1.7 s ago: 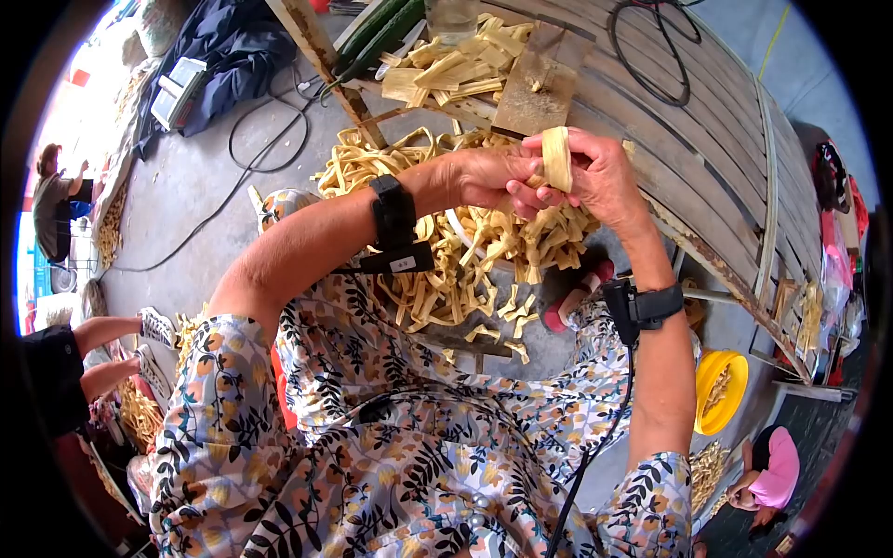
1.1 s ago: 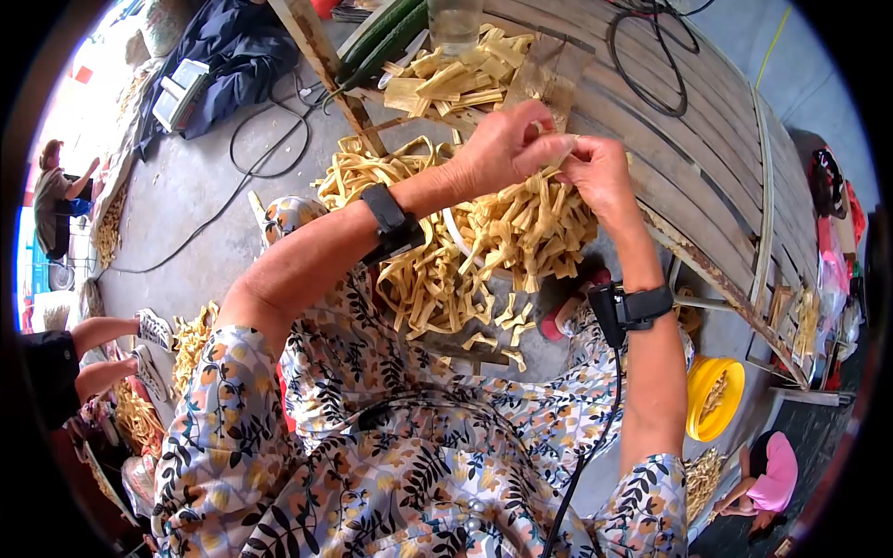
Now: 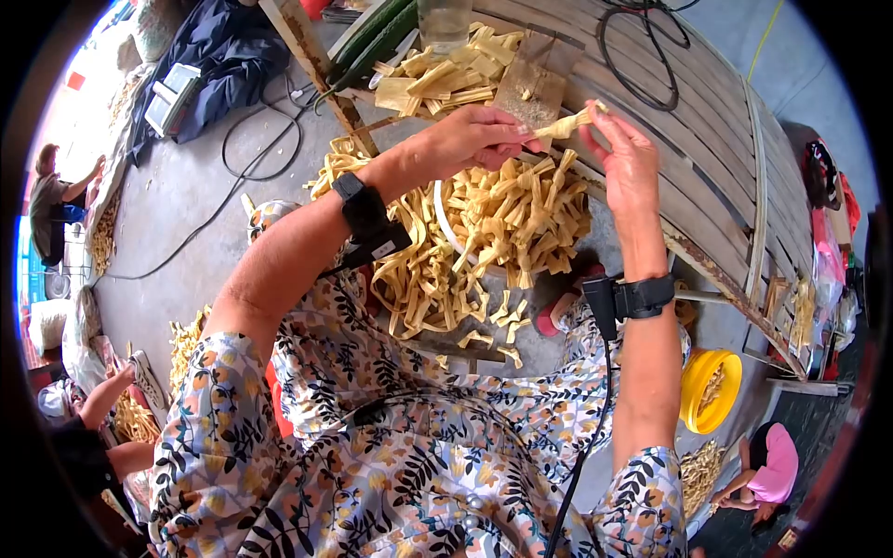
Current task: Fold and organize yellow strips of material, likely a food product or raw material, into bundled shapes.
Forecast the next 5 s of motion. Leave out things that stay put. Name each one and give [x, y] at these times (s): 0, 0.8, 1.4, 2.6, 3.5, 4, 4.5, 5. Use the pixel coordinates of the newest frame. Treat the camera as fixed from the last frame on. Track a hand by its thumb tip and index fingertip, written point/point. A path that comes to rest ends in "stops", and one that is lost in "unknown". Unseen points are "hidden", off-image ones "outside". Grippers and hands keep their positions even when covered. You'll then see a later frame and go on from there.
short yellow tofu-skin strip: [564, 127] [565, 138] [570, 123] [569, 70] [581, 140] [555, 169] [564, 150] [563, 89]
left hand: [528, 130]/[535, 146] [524, 152]/[523, 172] [528, 132]/[527, 153] [525, 49]/[525, 53] [482, 43]/[476, 36] [497, 154]/[497, 152] [531, 164]/[534, 165] [528, 80]/[532, 83]
right hand: [598, 111]/[592, 105] [551, 145]/[547, 145] [551, 131]/[548, 124] [581, 68]/[578, 70] [591, 113]/[571, 134] [566, 166]/[566, 175] [567, 139]/[567, 145] [559, 88]/[560, 87]

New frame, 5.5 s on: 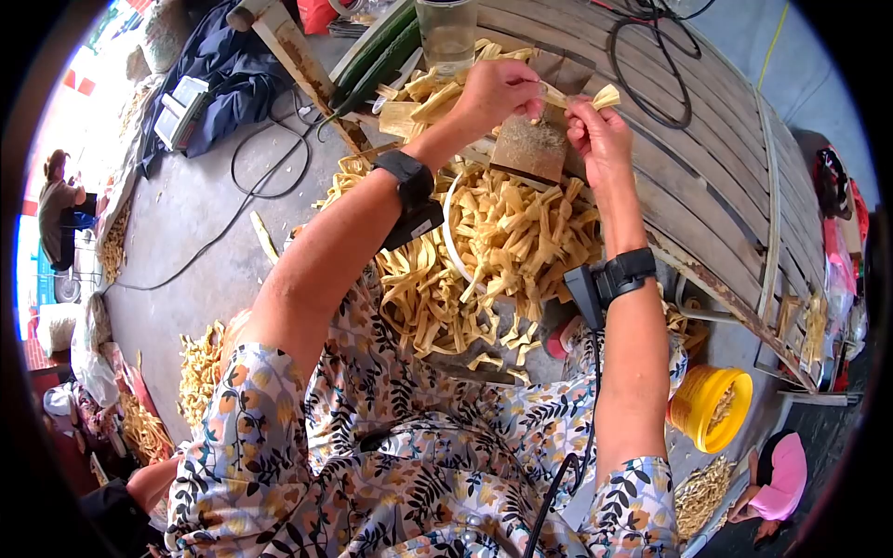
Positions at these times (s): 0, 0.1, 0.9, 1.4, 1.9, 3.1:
short yellow tofu-skin strip: [569, 100] [570, 99] [573, 98] [581, 106] [574, 103] [585, 112]
left hand: [541, 86]/[543, 89] [543, 86]/[544, 88] [543, 96]/[541, 92] [542, 98]/[541, 96] [544, 101]/[543, 96] [525, 83]/[520, 83]

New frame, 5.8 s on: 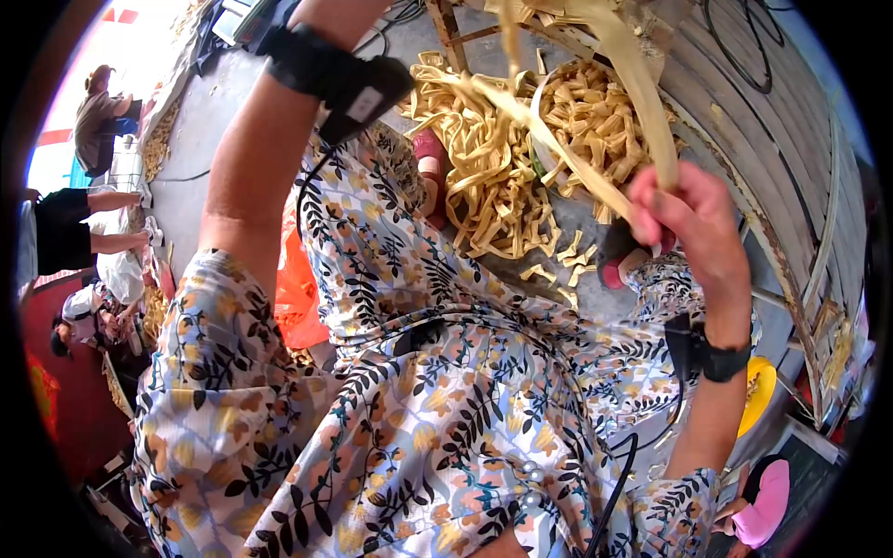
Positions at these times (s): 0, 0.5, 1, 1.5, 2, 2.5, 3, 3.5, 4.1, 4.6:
long yellow tofu-skin strip: [635, 91] [597, 165] [609, 121] [626, 102] [634, 69] [645, 88] [644, 78] [645, 63] [639, 63] [630, 50]
left hand: outside [417, 43]/[419, 13] [471, 68]/[482, 54] [582, 87]/[577, 89] [604, 66]/[604, 62] [617, 70]/[612, 63] [644, 87]/[642, 117] [631, 46]/[638, 56] [627, 41]/[633, 56] [624, 50]/[624, 62]
right hand: [652, 193]/[637, 200] [685, 282]/[675, 290] [707, 216]/[700, 221] [670, 136]/[658, 135] [664, 87]/[654, 79] [665, 99]/[667, 102] [629, 75]/[621, 59] [638, 65]/[640, 55] [659, 59]/[656, 51] [639, 63]/[643, 53]

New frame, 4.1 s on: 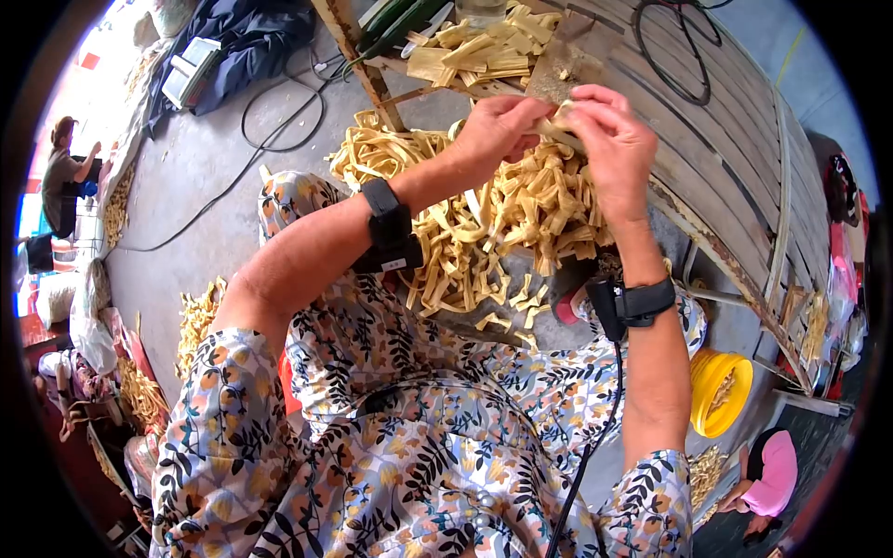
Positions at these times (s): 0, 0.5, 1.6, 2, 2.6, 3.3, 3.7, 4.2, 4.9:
long yellow tofu-skin strip: [555, 123] [546, 111] [557, 115] [547, 112] [556, 127] [549, 123] [554, 133] [568, 101] [582, 47]
left hand: [542, 103]/[551, 115] [539, 113]/[541, 124] [526, 110]/[533, 136] [509, 111]/[498, 134] [544, 140]/[541, 151] [526, 135]/[529, 161] [535, 138]/[535, 162] [553, 105]/[546, 127] [557, 38]/[561, 50]
right hand: [574, 115]/[571, 108] [555, 124]/[559, 111] [603, 109]/[603, 114] [580, 121]/[579, 113] [571, 112]/[567, 131] [586, 126]/[570, 130] [571, 133]/[567, 121] [588, 97]/[585, 92] [626, 49]/[607, 47]

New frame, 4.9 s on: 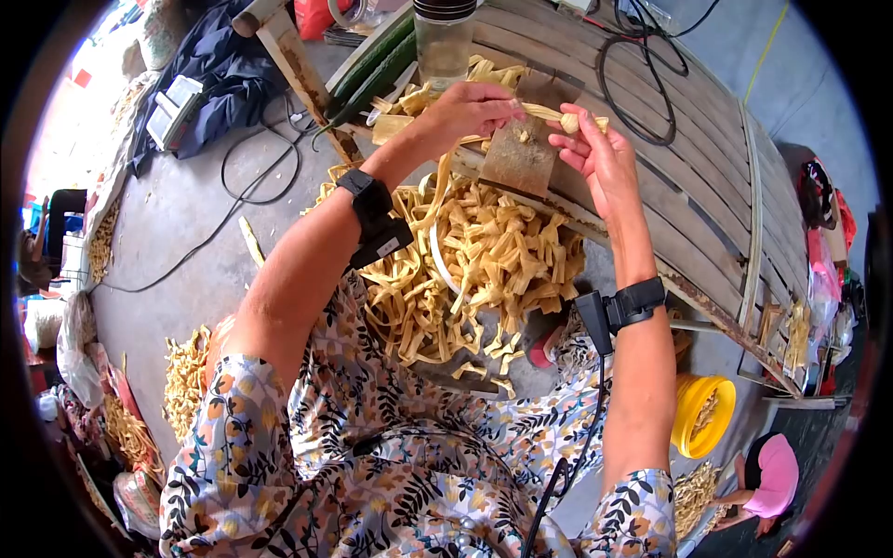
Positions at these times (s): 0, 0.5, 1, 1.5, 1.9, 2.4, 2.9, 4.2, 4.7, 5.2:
long yellow tofu-skin strip: [541, 113] [544, 99] [545, 101] [491, 154] [521, 164] [548, 209] [562, 178] [575, 164] [566, 162] [535, 220]
yellow tofu-skin knot: hidden hidden hidden [579, 167] [548, 217] hidden hidden hidden hidden hidden
left hand: [516, 106]/[521, 116] [526, 99]/[521, 100] [529, 100]/[524, 101] [522, 134]/[533, 132] [514, 168]/[520, 167] [540, 215]/[537, 203] [508, 163]/[529, 176] [545, 189]/[553, 202] [517, 168]/[526, 163] [504, 202]/[508, 192]
right hand: [584, 112]/[566, 110] [586, 100]/[573, 102] [580, 106]/[570, 112] [587, 151]/[575, 158] [554, 201]/[559, 206] [549, 188]/[549, 196] [568, 211]/[527, 184] [618, 144]/[620, 118] [640, 146]/[638, 127] [541, 212]/[533, 220]

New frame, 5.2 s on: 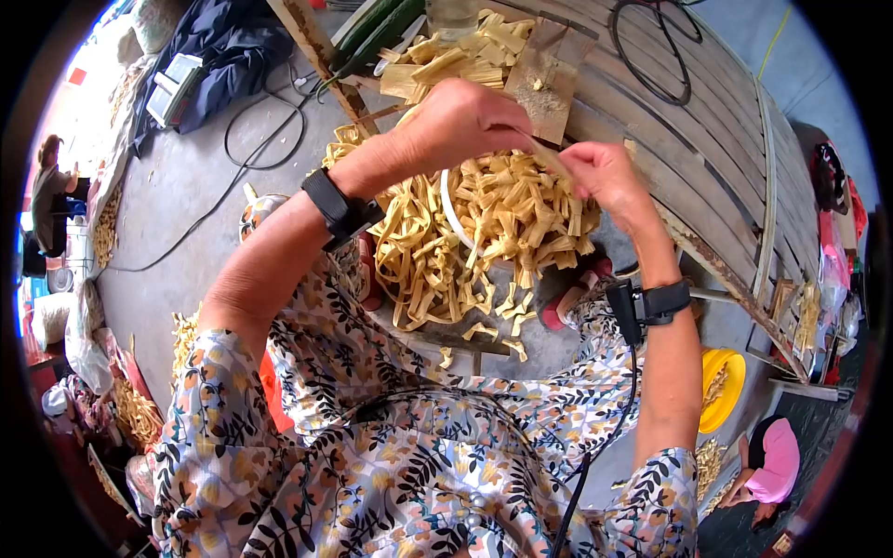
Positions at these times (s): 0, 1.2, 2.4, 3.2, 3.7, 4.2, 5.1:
long yellow tofu-skin strip: [553, 162] [542, 146] [549, 133] [554, 79] [551, 43] [516, 52] [543, 146]
left hand: [520, 140]/[524, 130] [551, 133]/[536, 122] [530, 130]/[531, 154] [519, 82]/[522, 90] [520, 37]/[517, 39] [502, 45]/[498, 47] [515, 114]/[513, 114]
right hand: [558, 156]/[549, 165] [534, 138]/[532, 134] [568, 119]/[560, 125] [615, 70]/[602, 76] [619, 59]/[604, 63] [603, 80]/[599, 92] [561, 169]/[556, 171]

